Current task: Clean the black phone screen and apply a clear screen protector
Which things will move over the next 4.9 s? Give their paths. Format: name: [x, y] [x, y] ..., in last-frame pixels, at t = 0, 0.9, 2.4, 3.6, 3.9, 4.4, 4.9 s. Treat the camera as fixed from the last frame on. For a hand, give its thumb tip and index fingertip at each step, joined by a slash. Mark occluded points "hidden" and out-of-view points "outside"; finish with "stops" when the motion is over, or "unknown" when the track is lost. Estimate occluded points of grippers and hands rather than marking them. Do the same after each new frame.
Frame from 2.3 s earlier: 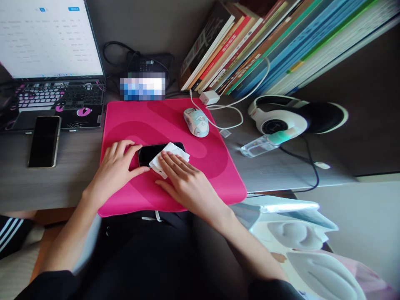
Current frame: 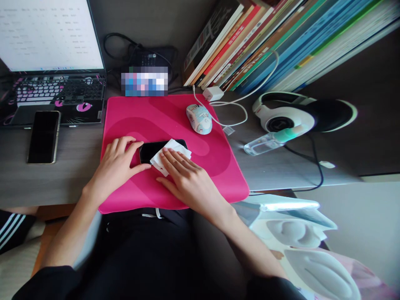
white cleaning wipe: [170, 157] [170, 156] [185, 146] [177, 142] [178, 148] [170, 140] [167, 149]
right hand: [160, 176]/[158, 156] [161, 176]/[159, 155] [174, 163]/[177, 143] [166, 161]/[167, 138] [162, 173]/[168, 146] [154, 163]/[159, 135] [154, 168]/[154, 146]

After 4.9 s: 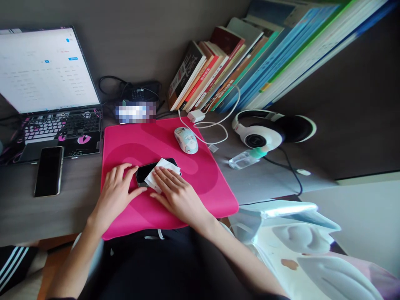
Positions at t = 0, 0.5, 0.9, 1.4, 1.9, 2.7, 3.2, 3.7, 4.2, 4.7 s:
white cleaning wipe: [162, 174] [162, 173] [163, 174] [163, 172] [162, 173] [163, 172] [162, 170] [160, 171] [161, 174] [175, 174]
right hand: [152, 193]/[151, 173] [157, 188]/[152, 173] [158, 189]/[150, 174] [158, 188]/[151, 174] [158, 188]/[152, 173] [158, 188]/[152, 173] [158, 188]/[150, 167] [157, 187]/[150, 166] [157, 189]/[149, 172] [168, 186]/[166, 170]

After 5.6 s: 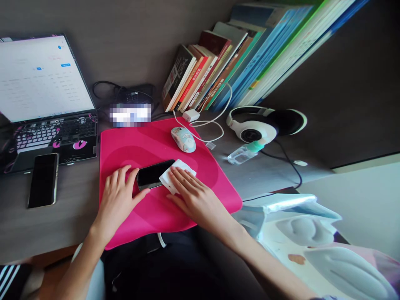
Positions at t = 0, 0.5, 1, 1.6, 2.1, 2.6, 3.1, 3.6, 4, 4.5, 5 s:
white cleaning wipe: [177, 176] [172, 168] stops
right hand: [169, 194]/[166, 171] [167, 181]/[164, 164] stops

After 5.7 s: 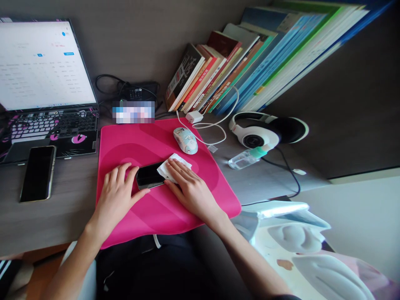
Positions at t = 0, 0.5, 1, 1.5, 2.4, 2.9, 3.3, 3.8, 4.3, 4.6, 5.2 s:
white cleaning wipe: [174, 168] [174, 168] [174, 168] [174, 168] [174, 168] [173, 168] [174, 168] [173, 168] [177, 176] [173, 171] [176, 178]
right hand: [168, 181]/[163, 162] [167, 181]/[163, 161] [167, 182]/[164, 163] [167, 182]/[164, 163] [167, 181]/[164, 163] [167, 181]/[164, 163] [167, 181]/[164, 163] [167, 182]/[163, 162] [168, 191]/[166, 172] [167, 188]/[164, 167] [169, 197]/[165, 172]

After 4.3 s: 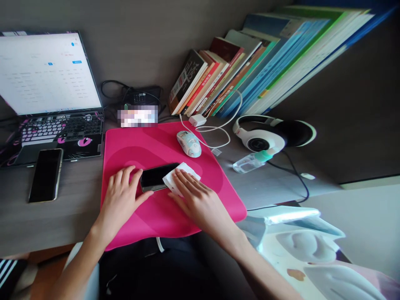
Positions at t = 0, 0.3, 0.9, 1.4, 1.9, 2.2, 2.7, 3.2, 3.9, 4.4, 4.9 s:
white cleaning wipe: [181, 178] [176, 174] [179, 180] [171, 180] [160, 175] [154, 182] [147, 176] [163, 185] [172, 167] [181, 181] [172, 167]
left hand: [150, 190]/[141, 170] [149, 190]/[143, 171] [148, 191]/[141, 172] [150, 191]/[142, 171] [148, 191]/[140, 172] [144, 190]/[137, 172] [140, 187]/[139, 172] [141, 188]/[142, 170] [148, 190]/[140, 170] stops
right hand: [171, 193]/[169, 174] [171, 191]/[168, 169] [173, 200]/[169, 175] [163, 206]/[163, 174] [150, 200]/[149, 171] [147, 210]/[143, 181] [138, 209]/[134, 180] [159, 207]/[150, 184] [167, 183]/[163, 160] [176, 200]/[173, 174] [166, 182]/[163, 161]

